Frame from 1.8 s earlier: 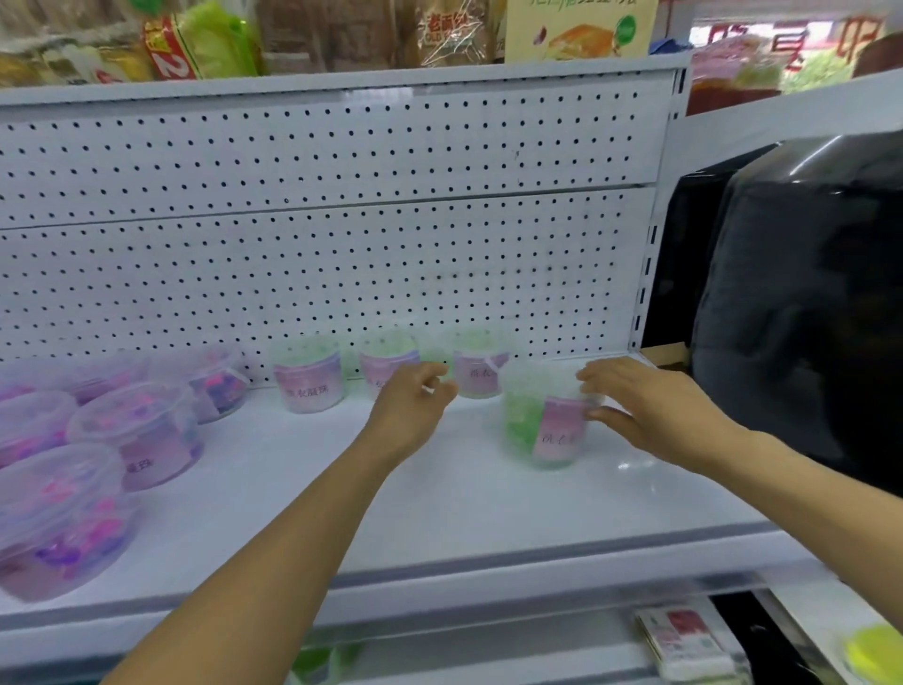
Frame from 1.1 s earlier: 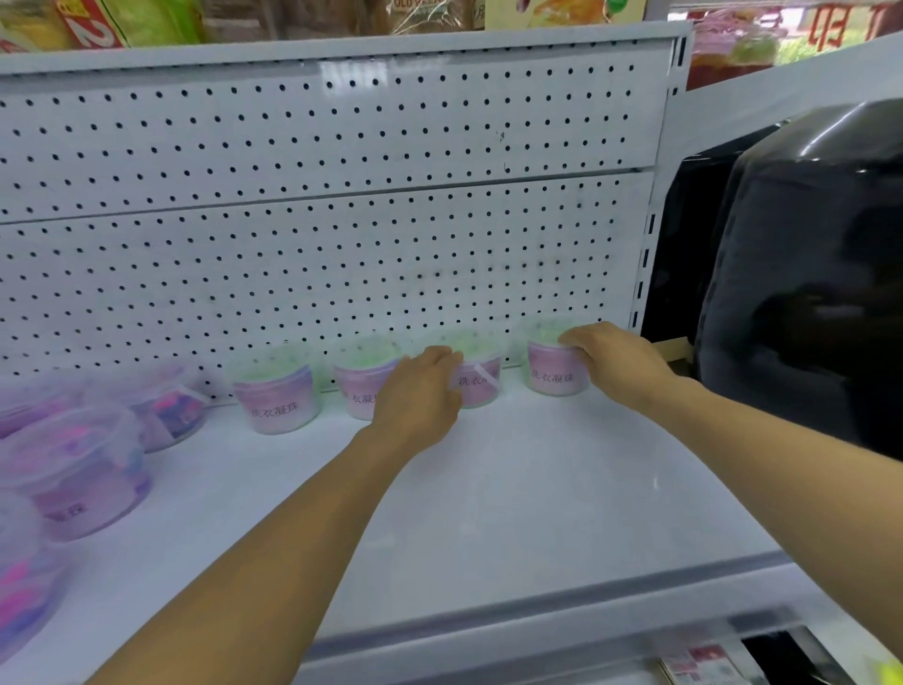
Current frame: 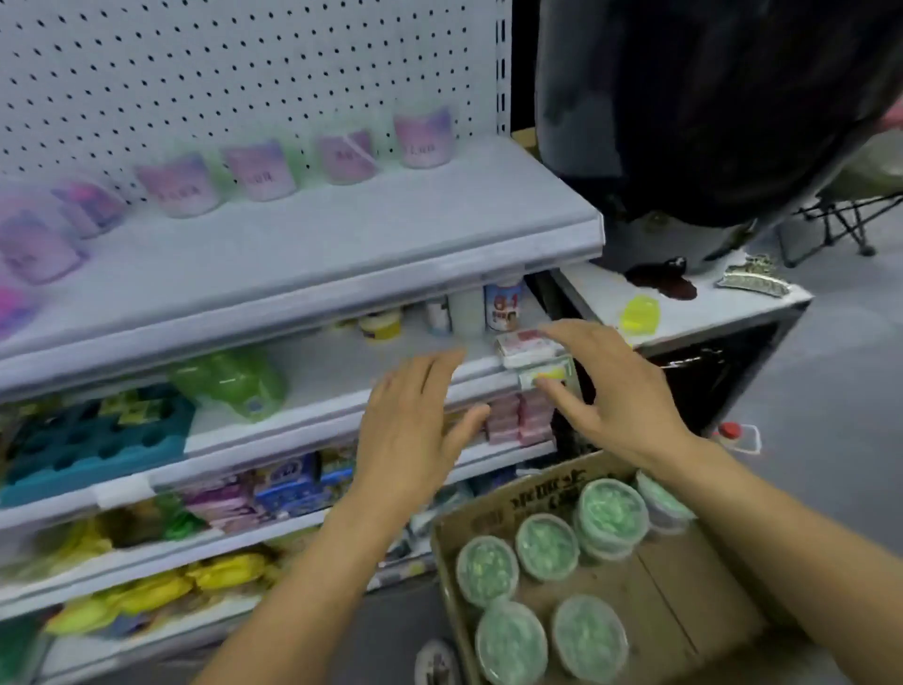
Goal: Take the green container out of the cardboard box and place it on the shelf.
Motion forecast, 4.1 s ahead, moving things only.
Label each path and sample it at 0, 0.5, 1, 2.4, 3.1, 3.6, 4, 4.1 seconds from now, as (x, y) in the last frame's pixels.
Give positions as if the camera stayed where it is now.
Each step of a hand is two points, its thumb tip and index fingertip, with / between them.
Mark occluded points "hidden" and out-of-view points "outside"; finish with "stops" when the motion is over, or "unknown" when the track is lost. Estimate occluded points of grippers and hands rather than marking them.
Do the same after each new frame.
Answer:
green pod tub with pink label: (590, 638) (590, 638) (586, 635) (576, 519) (300, 257) (145, 206) (95, 184) (95, 184)
green pod tub with pink label: (511, 643) (511, 643) (523, 641) (469, 556) (182, 390) (92, 321) (89, 291) (87, 272)
left hand: (484, 404)/(462, 354) (534, 597)/(508, 564) (514, 630)/(482, 595) (427, 523)/(436, 529) (125, 351)/(127, 364) (35, 278)/(46, 290) (14, 237)/(55, 257) (32, 219)/(72, 238)
right hand: (539, 378)/(540, 327) (607, 605)/(610, 556) (592, 640)/(613, 631) (613, 495)/(618, 512) (361, 225)/(364, 233) (178, 189)/(191, 191) (110, 142)/(162, 193) (78, 175)/(133, 223)

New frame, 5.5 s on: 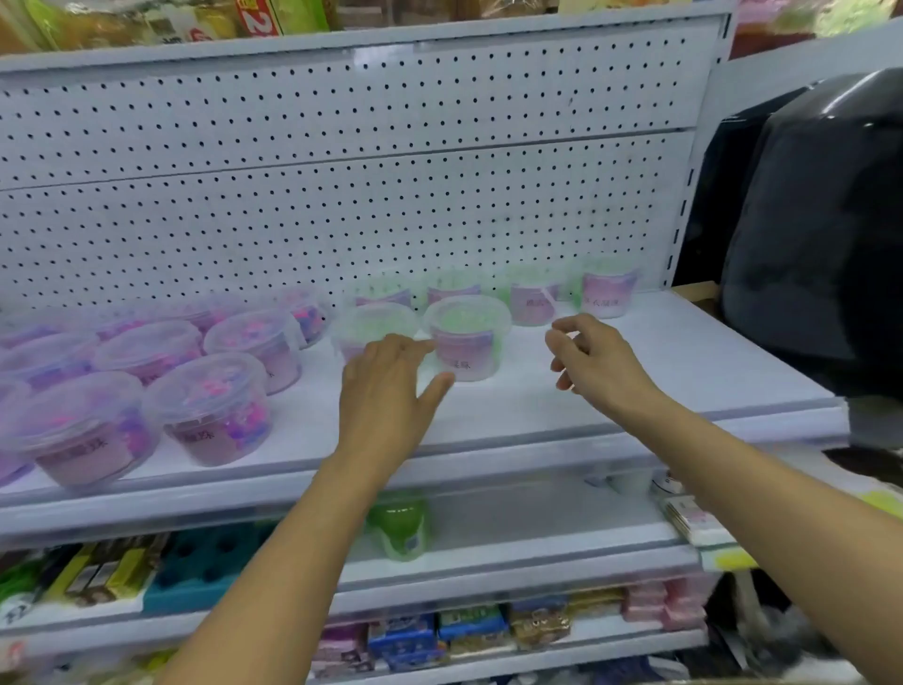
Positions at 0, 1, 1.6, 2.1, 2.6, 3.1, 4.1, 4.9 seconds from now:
green pod tub with pink label: outside outside outside outside outside (531, 603) (471, 418) (743, 362)
green pod tub with pink label: outside outside outside outside outside (689, 510) (562, 340) (626, 340)
left hand: (447, 372)/(430, 345) outside outside outside outside/(633, 684) (465, 548)/(480, 553) (423, 383)/(421, 385) (621, 322)/(605, 326)
right hand: (552, 330)/(552, 329) outside outside outside outside/(776, 606) (668, 485)/(628, 413) (549, 320)/(573, 296) (739, 371)/(725, 328)

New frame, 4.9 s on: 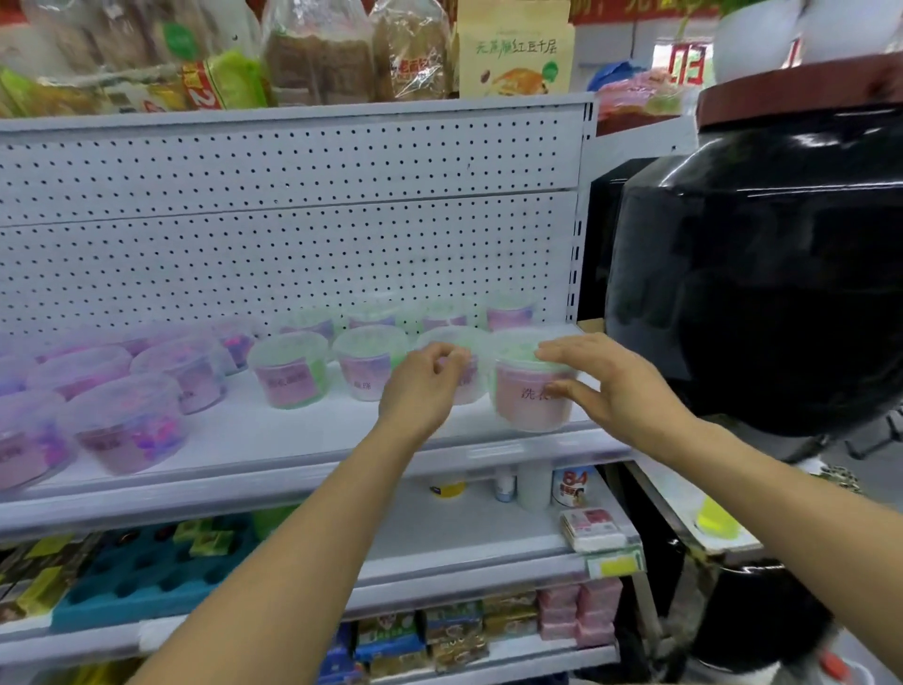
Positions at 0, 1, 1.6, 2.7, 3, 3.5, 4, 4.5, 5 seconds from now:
green pod tub with pink label: (535, 377) (533, 349) stops
green pod tub with pink label: outside outside outside outside outside outside (519, 663) (298, 541) (157, 504)
green pod tub with pink label: outside outside outside outside outside outside (649, 623) (404, 447) (286, 411)
left hand: (461, 348)/(460, 352) (479, 353)/(462, 335) (627, 537)/(605, 480) outside outside outside (492, 636)/(488, 642) (256, 520)/(268, 524) (103, 476)/(121, 487)
right hand: (550, 387)/(541, 353) (545, 362)/(541, 326) (690, 520)/(689, 472) outside outside outside/(735, 680) (624, 601)/(629, 535) (354, 429)/(391, 380) (217, 405)/(275, 362)

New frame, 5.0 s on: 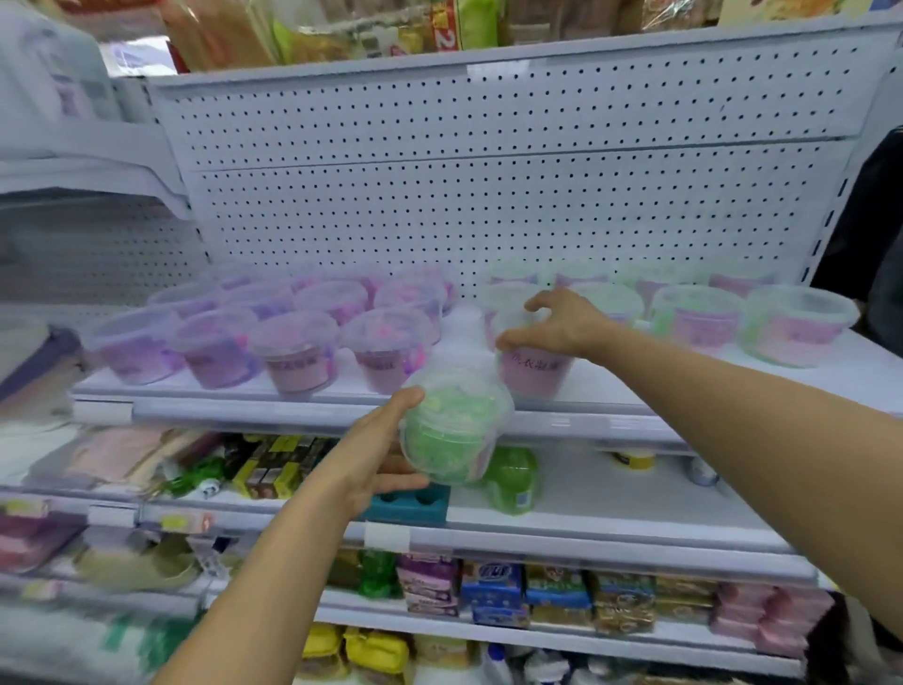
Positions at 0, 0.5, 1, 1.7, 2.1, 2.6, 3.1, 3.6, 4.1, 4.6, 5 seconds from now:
green pod tub with pink label: (454, 424) (432, 396) (527, 373) (621, 356) stops
green pod tub with pink label: (535, 356) (513, 351) stops
left hand: (423, 390)/(427, 403) (389, 361)/(410, 387) (485, 322)/(514, 363) (514, 345)/(519, 334) (508, 344)/(515, 335) (684, 446)/(642, 380) outside/(882, 651) outside outside outside outside
right hand: (497, 341)/(527, 307) (499, 311)/(509, 288) (580, 354)/(566, 327) (662, 356)/(660, 337) (669, 358)/(656, 332) (766, 441)/(762, 382) outside outside outside outside outside

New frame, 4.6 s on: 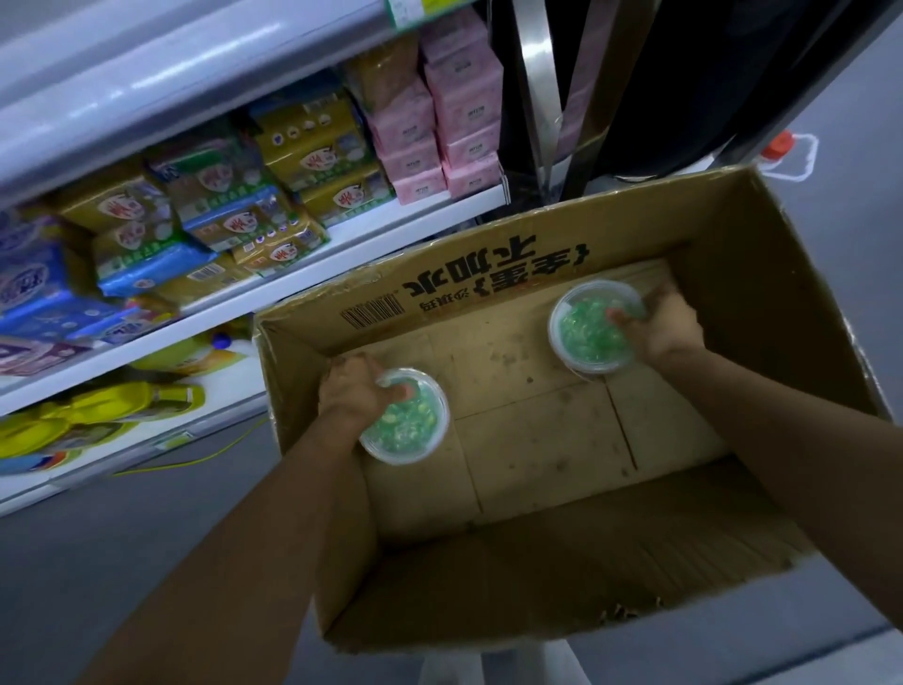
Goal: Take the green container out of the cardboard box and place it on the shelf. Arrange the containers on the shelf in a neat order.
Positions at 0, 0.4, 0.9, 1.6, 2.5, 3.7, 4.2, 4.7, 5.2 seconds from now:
green pod tub with pink label: (405, 417) (415, 412) (187, 347) hidden hidden hidden hidden hidden hidden
green pod tub with pink label: (597, 328) (558, 343) (417, 61) hidden hidden hidden hidden hidden hidden
left hand: (414, 386)/(382, 378) (401, 411)/(360, 412) outside/(49, 333) unknown
right hand: (604, 308)/(641, 306) (604, 303)/(605, 313) outside unknown

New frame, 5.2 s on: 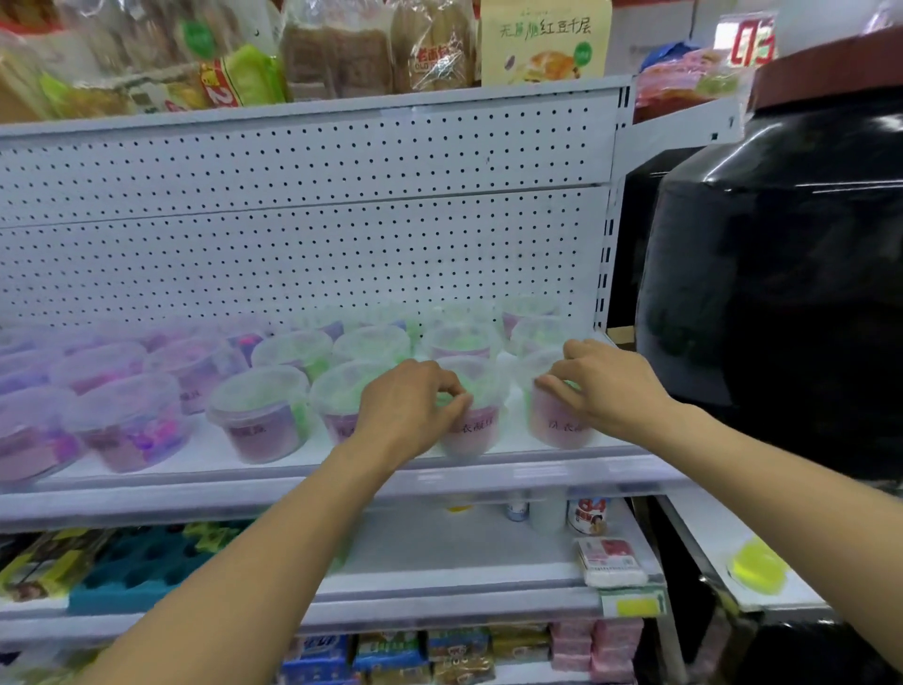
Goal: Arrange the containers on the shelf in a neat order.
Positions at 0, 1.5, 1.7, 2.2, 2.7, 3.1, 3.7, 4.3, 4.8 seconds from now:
left hand: (468, 388)/(461, 397) (450, 308)/(446, 310) (449, 303)/(444, 302) (460, 345)/(439, 334) (460, 330)/(442, 322) (477, 398)/(451, 366) (483, 387)/(469, 378) (435, 427)/(430, 377) (340, 307)/(354, 302)
right hand: (538, 373)/(558, 388) (533, 304)/(532, 315) (531, 305)/(531, 299) (536, 345)/(544, 332) (549, 329)/(555, 315) (569, 398)/(563, 364) (581, 391)/(580, 368) (572, 419)/(562, 364) (433, 301)/(445, 294)

